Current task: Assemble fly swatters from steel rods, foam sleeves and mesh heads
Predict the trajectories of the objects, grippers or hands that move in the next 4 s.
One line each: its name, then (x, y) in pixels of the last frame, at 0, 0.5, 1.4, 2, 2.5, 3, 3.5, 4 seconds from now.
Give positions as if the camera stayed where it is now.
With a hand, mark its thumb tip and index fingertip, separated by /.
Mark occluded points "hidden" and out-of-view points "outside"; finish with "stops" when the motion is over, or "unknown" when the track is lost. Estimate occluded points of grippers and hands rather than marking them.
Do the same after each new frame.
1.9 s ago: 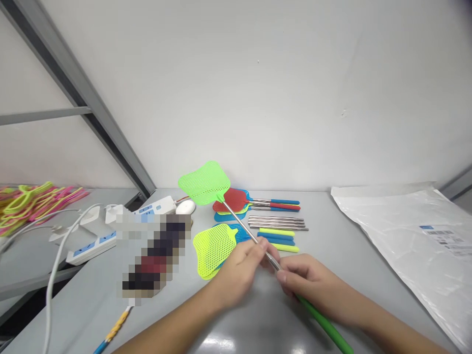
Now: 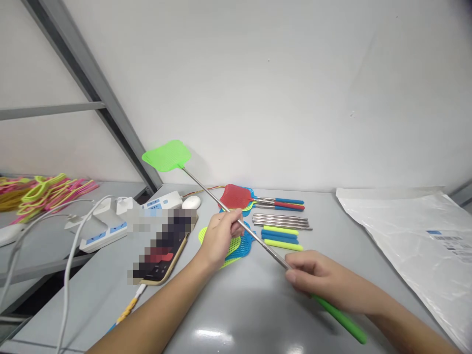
green telescopic fly swatter: (237, 220) (237, 226) (199, 205) (197, 206) (195, 214) (186, 203) (192, 199) (194, 203)
left hand: (240, 211)/(228, 234) (255, 228)/(247, 253) (223, 198)/(212, 221) (212, 194)/(206, 218) (232, 202)/(224, 230) (215, 193)/(210, 219) (206, 186)/(203, 212) (174, 186)/(184, 209)
right hand: (285, 274)/(310, 284) (292, 268)/(300, 280) (317, 225)/(324, 231) (336, 209)/(352, 226) (339, 210)/(352, 228) (345, 205)/(358, 222) (350, 203)/(359, 220) (350, 206)/(366, 219)

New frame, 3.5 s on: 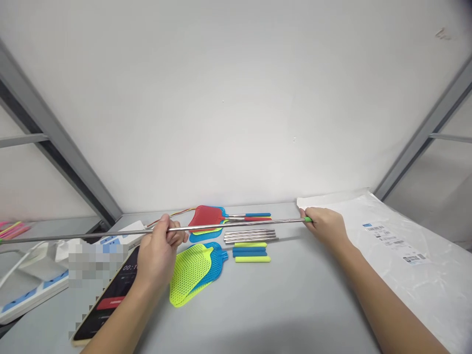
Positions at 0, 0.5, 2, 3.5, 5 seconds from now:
green telescopic fly swatter: (155, 231) (157, 235) (237, 233) (253, 231) (228, 232)
left hand: (170, 215)/(167, 242) (135, 220)/(146, 243) (174, 229)/(201, 235) (169, 232)/(195, 234) (143, 233)/(173, 233)
right hand: (304, 212)/(313, 225) (306, 214)/(319, 224) (299, 215)/(312, 228) (299, 217)/(311, 233) (293, 222)/(310, 235)

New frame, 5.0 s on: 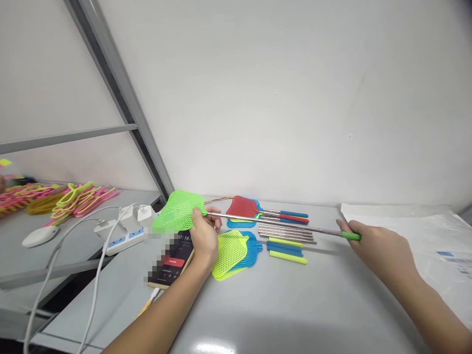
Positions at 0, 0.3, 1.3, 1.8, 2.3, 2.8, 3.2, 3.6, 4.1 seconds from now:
green telescopic fly swatter: (269, 222) (269, 234) (256, 238) (258, 238) (271, 208) (266, 211) stops
left hand: (197, 208)/(219, 213) (224, 221)/(244, 229) (234, 221)/(254, 233) (265, 236)/(277, 248) (286, 280)/(272, 291) (288, 285)/(273, 292) (276, 266)/(267, 277) (247, 237)/(251, 234) (247, 240)/(247, 241)
right hand: (338, 227)/(360, 244) (314, 237)/(332, 254) (293, 263)/(291, 263) (291, 260)/(286, 260) (294, 212)/(293, 218) (285, 212)/(284, 213) (291, 216)/(289, 217) (293, 255)/(288, 257) (294, 259)/(291, 260)

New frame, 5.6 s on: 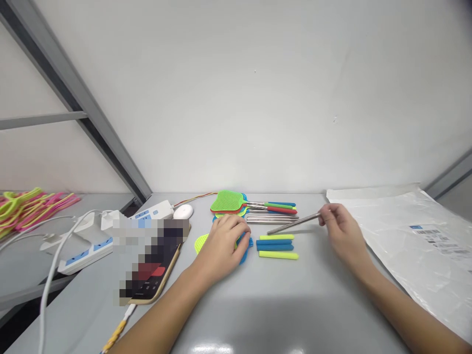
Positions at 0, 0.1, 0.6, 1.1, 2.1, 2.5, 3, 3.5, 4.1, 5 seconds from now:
steel rod: (297, 222) (312, 219) (325, 232) (330, 240) (307, 238) (294, 250) (345, 230) (332, 234) (331, 237) (330, 239)
yellow foam sleeve: (279, 255) (279, 255) (282, 266) (273, 268) (279, 267) (278, 266) (321, 256) (317, 252) stops
left hand: (248, 235)/(252, 238) (256, 243)/(258, 245) (276, 270)/(275, 265) (274, 254)/(274, 258) (287, 268)/(276, 285) (286, 267)/(285, 285) (285, 267)/(288, 264) (286, 269)/(289, 278) stops
right hand: (323, 209)/(322, 217) (341, 203)/(335, 212) (356, 205)/(346, 213) (335, 226)/(333, 231) (318, 217)/(307, 232) (296, 238)/(288, 256) (345, 217)/(333, 236) (326, 226)/(327, 245) (326, 232)/(320, 246) (323, 236)/(319, 250)

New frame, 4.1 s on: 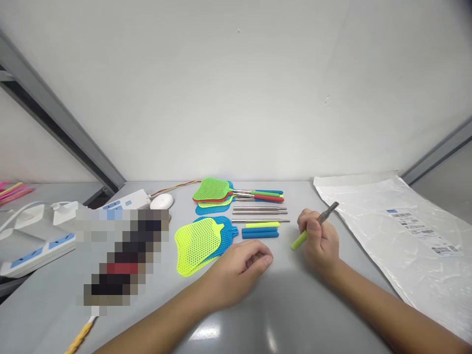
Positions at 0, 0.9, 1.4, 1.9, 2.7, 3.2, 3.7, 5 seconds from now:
steel rod: (315, 225) (314, 227) (313, 227) (308, 222) (287, 229) (283, 232) (286, 233) (282, 235)
yellow foam sleeve: (300, 240) (299, 241) (298, 242) (298, 238) (276, 249) (275, 251) (276, 254) hidden
left hand: (271, 257)/(272, 264) (270, 259)/(274, 265) (271, 265)/(273, 269) (271, 267)/(273, 271) (270, 272)/(253, 283) (270, 276)/(250, 287) (272, 277)/(257, 288) (218, 216)/(222, 218)
right hand: (311, 220)/(304, 234) (307, 224)/(303, 237) (308, 221)/(304, 234) (302, 217)/(299, 228) (288, 215)/(281, 230) (283, 219)/(276, 233) (282, 223)/(278, 245) (279, 233)/(284, 250)

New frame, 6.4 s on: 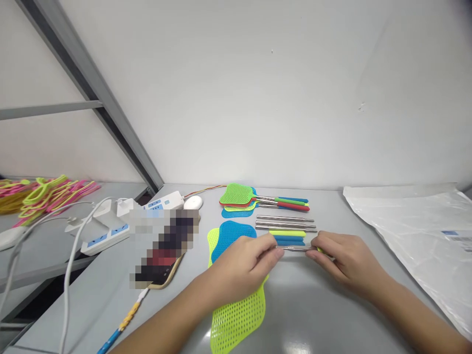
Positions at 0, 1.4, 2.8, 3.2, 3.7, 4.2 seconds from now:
steel rod: (316, 250) (313, 256) (326, 235) (326, 238) (311, 230) (303, 240)
yellow foam sleeve: (324, 252) (345, 237) (367, 234) (367, 239) (319, 231) (313, 246)
yellow mesh swatter head: (238, 308) (246, 323) (252, 241) (253, 241) (243, 228) (232, 203)
left hand: (282, 251)/(270, 265) (279, 247)/(276, 262) (259, 221)/(263, 223) (260, 221)/(263, 223) (245, 208)/(251, 209) (254, 235)/(279, 226)
right hand: (310, 251)/(318, 257) (301, 266)/(310, 259) (315, 235)/(316, 236) (314, 236)/(313, 239) (312, 232)/(313, 234) (304, 248)/(305, 247)

